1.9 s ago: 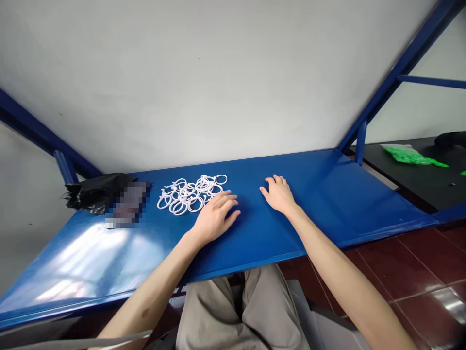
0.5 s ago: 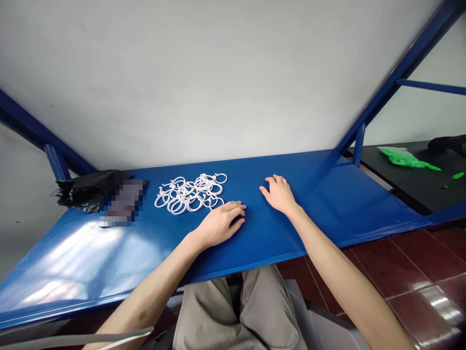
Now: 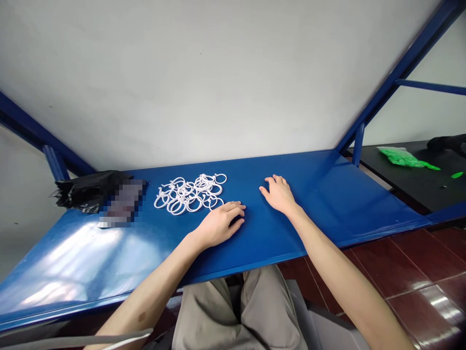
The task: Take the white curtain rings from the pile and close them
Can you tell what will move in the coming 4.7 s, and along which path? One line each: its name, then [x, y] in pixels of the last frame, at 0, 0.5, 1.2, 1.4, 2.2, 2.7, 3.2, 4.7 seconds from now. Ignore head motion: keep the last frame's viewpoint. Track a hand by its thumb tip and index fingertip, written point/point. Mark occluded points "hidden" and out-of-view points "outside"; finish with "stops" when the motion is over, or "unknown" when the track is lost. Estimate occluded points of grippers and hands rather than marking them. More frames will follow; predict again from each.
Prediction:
white curtain ring: [216, 202] [216, 202] [221, 204] [224, 203] [234, 198] [234, 201] [235, 208] [269, 187]
left hand: [242, 220]/[245, 218] [242, 220]/[245, 219] [229, 206]/[221, 209] [229, 204]/[224, 210] [237, 204]/[231, 200] [230, 198]/[231, 197] [228, 204]/[232, 207] [231, 202]/[231, 193]
right hand: [262, 186]/[266, 179] [262, 186]/[266, 179] [262, 187]/[266, 179] [261, 186]/[264, 180] [240, 197]/[238, 193] [238, 201]/[236, 199] [236, 205]/[237, 210] [241, 195]/[240, 196]

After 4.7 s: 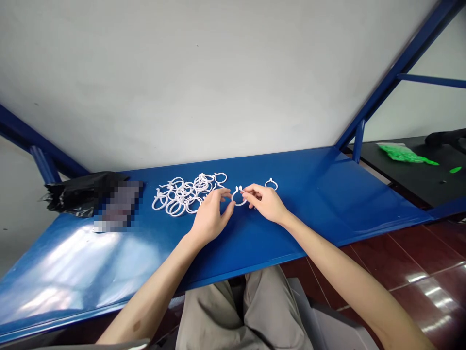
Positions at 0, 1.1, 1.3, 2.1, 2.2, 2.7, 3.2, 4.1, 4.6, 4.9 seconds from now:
white curtain ring: [239, 196] [243, 194] [264, 181] [267, 178] stops
white curtain ring: hidden hidden hidden [235, 196] [236, 196] [237, 203] [235, 207] [273, 174] stops
white curtain ring: [220, 177] [220, 177] [220, 177] [220, 177] [220, 177] [220, 177] [220, 177] [235, 185] [248, 190] [243, 193]
left hand: [232, 202]/[232, 193] [229, 198]/[229, 192] [226, 200]/[222, 194] [239, 206]/[239, 205] [236, 203]/[236, 199] [232, 201]/[232, 201] [232, 203]/[232, 205] [233, 190]/[238, 191] [245, 191]/[242, 184] [238, 190]/[240, 190]
right hand: [242, 194]/[241, 196] [245, 190]/[241, 191] [267, 177]/[265, 178] [240, 198]/[238, 199] [242, 196]/[239, 197] [240, 199]/[233, 200] [236, 205]/[229, 205] [278, 169]/[277, 171] [249, 185]/[249, 186] [245, 191]/[243, 190]

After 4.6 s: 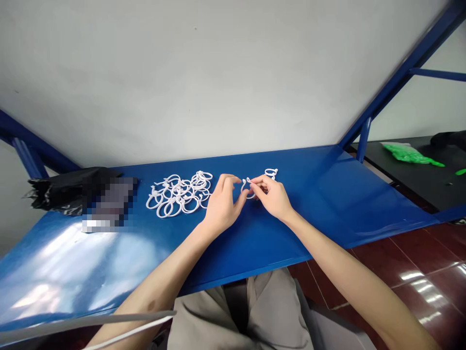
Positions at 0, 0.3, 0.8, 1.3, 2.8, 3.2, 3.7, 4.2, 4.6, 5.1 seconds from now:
white curtain ring: hidden hidden hidden hidden [240, 189] [243, 200] [264, 174] [272, 176] hidden hidden
white curtain ring: hidden hidden hidden hidden hidden hidden hidden [200, 182] [238, 186] [241, 193]
left hand: [244, 191]/[241, 183] [237, 189]/[239, 189] [238, 190]/[241, 190] [231, 184]/[233, 179] [236, 188]/[238, 183] [241, 195]/[242, 189] [206, 181]/[209, 177] [202, 183]/[201, 189] [240, 196]/[239, 196] [234, 189]/[235, 186]
right hand: [249, 184]/[248, 185] [245, 191]/[242, 189] [243, 190]/[242, 191] [252, 183]/[248, 183] [246, 189]/[239, 182] [244, 192]/[235, 194] [268, 170]/[269, 172] [277, 170]/[276, 172] [248, 184]/[246, 185] [245, 190]/[244, 189]

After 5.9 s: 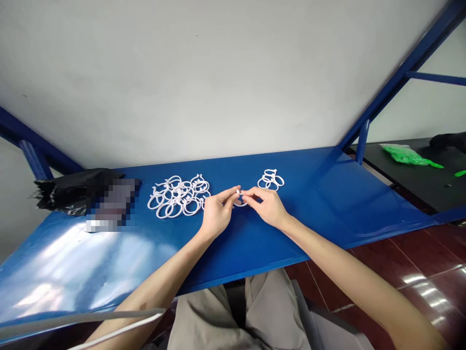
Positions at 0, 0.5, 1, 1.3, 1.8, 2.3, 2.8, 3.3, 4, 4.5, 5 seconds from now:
white curtain ring: [240, 198] [265, 176] [270, 177] hidden hidden hidden hidden hidden hidden hidden hidden
white curtain ring: hidden hidden [202, 180] [221, 179] [244, 189] [240, 192] [243, 194] [271, 176] hidden hidden hidden
white curtain ring: hidden hidden hidden [223, 180] [220, 179] [220, 179] [220, 179] [227, 193] [235, 193] [239, 198] [238, 206]
left hand: [238, 193]/[241, 187] [204, 187]/[206, 181] [204, 181]/[203, 182] [218, 180]/[219, 181] [246, 203]/[248, 203] [236, 194]/[237, 188] [237, 193]/[237, 188] [226, 196]/[229, 192] [232, 188]/[234, 186] [238, 194]/[235, 194] [237, 200]/[237, 202]
right hand: [244, 196]/[240, 198] [266, 172]/[263, 169] [270, 170]/[269, 167] [256, 179]/[253, 178] [242, 189]/[243, 188] [243, 190]/[240, 186] [245, 189]/[239, 188] [277, 172]/[274, 174] [241, 194]/[238, 191] [242, 196]/[240, 198] [241, 202]/[238, 205]

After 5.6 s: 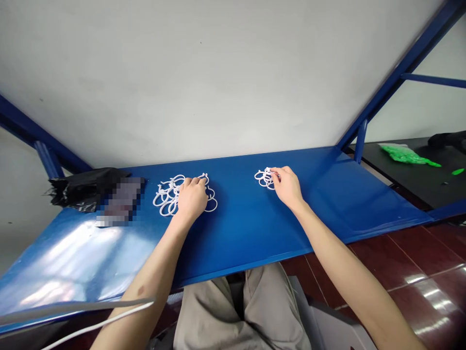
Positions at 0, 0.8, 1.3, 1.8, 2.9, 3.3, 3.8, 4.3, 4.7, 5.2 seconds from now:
white curtain ring: [203, 180] [240, 184] [242, 194] [242, 198] hidden hidden hidden hidden hidden hidden
white curtain ring: hidden hidden hidden hidden [226, 187] [238, 192] [239, 196] [274, 175] [276, 178] [282, 190]
white curtain ring: [210, 204] [210, 204] [210, 204] [210, 204] [210, 204] [213, 204] [216, 204] [218, 204] [226, 194] [239, 195]
left hand: [201, 189]/[208, 181] [243, 194]/[244, 194] [236, 193]/[238, 189] [238, 196]/[240, 196] [224, 180]/[223, 177] [240, 188]/[238, 185] [238, 192]/[240, 190] [219, 200]/[222, 200] [223, 190]/[221, 190] [236, 190]/[235, 187]
right hand: [273, 173]/[269, 171] [247, 185]/[245, 187] [244, 191]/[239, 191] [243, 195]/[238, 196] [244, 191]/[241, 184] [243, 190]/[239, 189] [242, 195]/[235, 193] [278, 173]/[277, 171] [278, 172]/[277, 172] [241, 197]/[239, 193]

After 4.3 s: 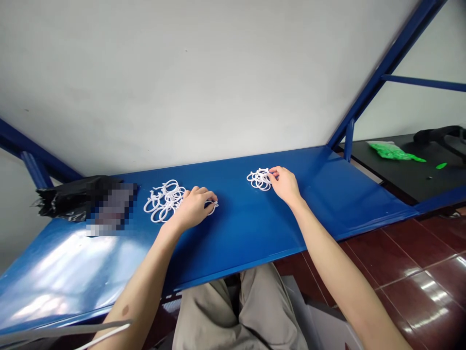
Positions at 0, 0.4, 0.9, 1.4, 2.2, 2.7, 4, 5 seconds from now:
white curtain ring: [267, 176] [268, 179] [272, 191] stops
white curtain ring: [210, 207] [218, 198] [230, 197] [232, 202] [262, 177] hidden hidden hidden
white curtain ring: hidden hidden hidden hidden hidden [209, 200] [253, 178] hidden
white curtain ring: [183, 207] [183, 207] [183, 207] [183, 207] [183, 207] [183, 207] [183, 207] [221, 207]
left hand: [212, 203]/[216, 203] [216, 194]/[214, 194] [228, 193]/[227, 190] [231, 198]/[233, 198] [191, 197]/[191, 197] [211, 194]/[212, 195] [207, 204]/[214, 199] [222, 201]/[224, 200]
right hand: [271, 174]/[269, 172] [270, 173]/[269, 173] [233, 199]/[231, 196] [235, 201]/[227, 199] [264, 170]/[264, 170] [230, 200]/[227, 194] [256, 177]/[250, 174] [232, 201]/[232, 197]

